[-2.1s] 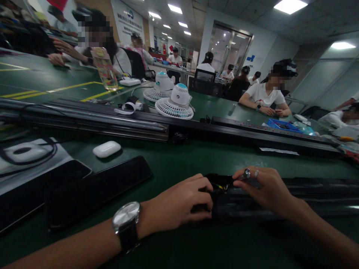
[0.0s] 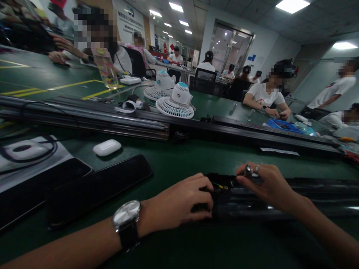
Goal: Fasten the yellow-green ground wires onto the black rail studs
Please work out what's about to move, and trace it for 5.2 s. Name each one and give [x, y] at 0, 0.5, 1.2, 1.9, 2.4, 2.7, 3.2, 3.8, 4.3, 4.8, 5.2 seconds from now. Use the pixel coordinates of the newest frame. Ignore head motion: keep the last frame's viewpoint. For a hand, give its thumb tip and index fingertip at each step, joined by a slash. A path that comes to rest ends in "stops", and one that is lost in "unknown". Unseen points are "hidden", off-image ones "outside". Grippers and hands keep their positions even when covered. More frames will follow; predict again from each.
right hand: [239, 178]/[237, 178] [238, 179]/[235, 181] [236, 175]/[237, 180] [235, 177]/[236, 180] [233, 180]/[234, 183] [232, 179]/[233, 182] [237, 175]/[233, 181] [237, 175]/[231, 177] [236, 174]/[229, 170] [234, 178]/[231, 182] [235, 176]/[227, 174]

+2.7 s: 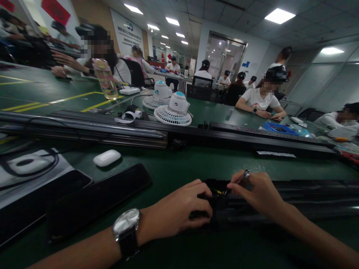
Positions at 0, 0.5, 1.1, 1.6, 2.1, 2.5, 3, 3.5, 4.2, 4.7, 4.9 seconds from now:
right hand: [229, 184]/[231, 187] [235, 181]/[231, 186] [234, 180]/[229, 182] [234, 179]/[226, 176] [232, 183]/[228, 188] [233, 182]/[224, 179] [234, 179]/[227, 168] [240, 176]/[234, 173] [237, 174]/[237, 179] [235, 177]/[236, 182] [237, 175]/[237, 179]

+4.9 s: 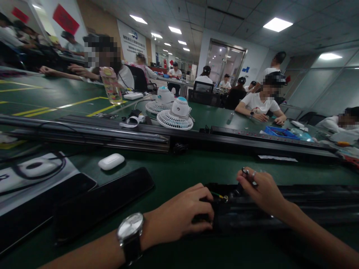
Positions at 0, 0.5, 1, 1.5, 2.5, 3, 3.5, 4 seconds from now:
right hand: [239, 178]/[239, 183] [237, 180]/[238, 184] [233, 183]/[233, 187] [234, 182]/[235, 187] [235, 180]/[235, 188] [235, 182]/[235, 187] [236, 180]/[236, 185] [235, 187]/[235, 190]

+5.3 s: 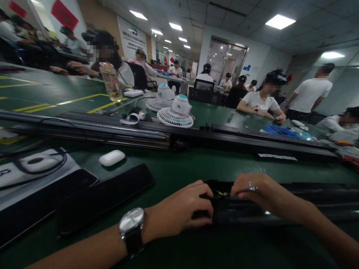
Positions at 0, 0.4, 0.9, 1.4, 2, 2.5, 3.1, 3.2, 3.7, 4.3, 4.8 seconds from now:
small silver socket wrench: [241, 191] [245, 181] [241, 185] [242, 183] [240, 186] [244, 181] [240, 186] [240, 186] [244, 184] [239, 186] [241, 183]
left hand: [211, 226]/[213, 222] [210, 226]/[213, 222] [212, 227]/[214, 223] [211, 226]/[214, 222] [211, 226]/[213, 222] [211, 226]/[213, 222] [211, 226]/[213, 222] [211, 227]/[213, 221] [209, 225]/[213, 223] [210, 226]/[213, 224] [210, 227]/[218, 215]
right hand: [238, 195]/[233, 200] [238, 185]/[236, 188] [235, 188]/[231, 191] [238, 188]/[232, 188] [238, 191]/[230, 193] [238, 185]/[236, 186] [235, 188]/[234, 190] [234, 188]/[233, 190] [240, 187]/[235, 187] [236, 191]/[232, 191] [238, 186]/[234, 187]

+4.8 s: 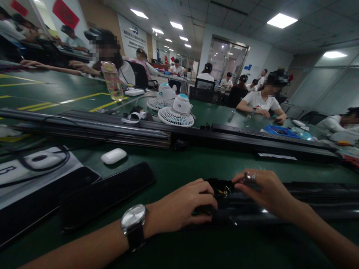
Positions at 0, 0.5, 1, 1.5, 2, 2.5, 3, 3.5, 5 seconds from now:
left hand: [210, 224]/[218, 213] [207, 224]/[210, 215] [205, 221]/[216, 219] [206, 220]/[215, 220] [206, 220]/[215, 221] [207, 221]/[215, 223] [209, 222]/[217, 216] stops
right hand: [238, 185]/[233, 185] [236, 186]/[232, 186] [237, 183]/[233, 184] [238, 182]/[234, 185] [237, 182]/[235, 185] [236, 181]/[234, 184] [232, 185]/[230, 186] [239, 183]/[235, 184] [243, 180]/[238, 184]

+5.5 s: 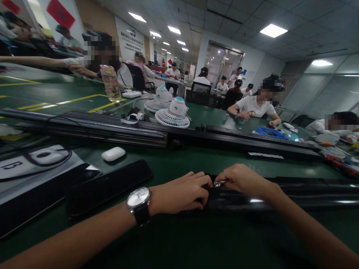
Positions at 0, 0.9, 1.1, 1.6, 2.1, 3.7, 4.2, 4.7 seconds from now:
small silver socket wrench: [222, 182] [247, 239] [246, 238] [246, 242] [250, 246] hidden hidden hidden
left hand: [201, 209]/[205, 209] [216, 184]/[220, 186] [217, 183]/[219, 186] [217, 188]/[218, 188] [219, 189]/[219, 189] [218, 193]/[218, 192] [219, 195]/[220, 193] [216, 191]/[221, 195]
right hand: [226, 182]/[218, 188] [236, 247]/[236, 247] [237, 245]/[236, 246] [248, 258]/[236, 251] [252, 264]/[238, 257] unknown

